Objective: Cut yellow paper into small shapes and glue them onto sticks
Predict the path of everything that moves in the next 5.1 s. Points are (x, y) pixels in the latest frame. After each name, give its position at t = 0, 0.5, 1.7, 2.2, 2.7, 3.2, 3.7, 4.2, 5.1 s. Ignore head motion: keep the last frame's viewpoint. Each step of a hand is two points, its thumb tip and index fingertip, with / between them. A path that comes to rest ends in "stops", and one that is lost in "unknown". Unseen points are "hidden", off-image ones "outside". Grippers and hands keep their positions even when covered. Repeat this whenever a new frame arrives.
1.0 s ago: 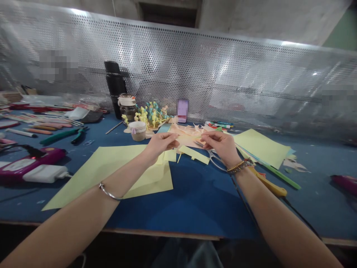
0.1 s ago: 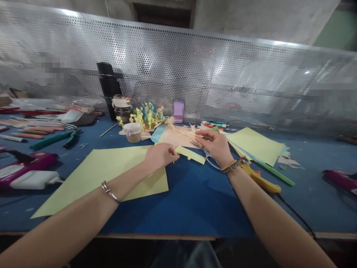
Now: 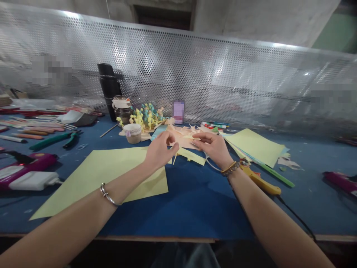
yellow hot glue gun: (261, 181) (261, 181) (261, 181) (249, 174) (304, 132) (199, 158) (191, 145) (181, 138) (179, 138)
small yellow paper cutout: (189, 137) (182, 149) (173, 135) (176, 138) (178, 140) (173, 136) (191, 155) (186, 146) (186, 144)
left hand: (177, 145)/(176, 143) (187, 150)/(190, 148) (173, 136)/(174, 138) (176, 139)/(177, 141) (178, 140)/(179, 143) (175, 136)/(174, 140) (193, 156)/(193, 158) (188, 147)/(188, 148) (186, 144)/(187, 146)
right hand: (194, 142)/(192, 138) (189, 151)/(182, 149) (234, 152)/(234, 153) (254, 182)/(252, 178) (286, 145)/(291, 140) (190, 163)/(192, 162) (191, 153)/(199, 143) (185, 159)/(189, 144) (252, 157)/(254, 154)

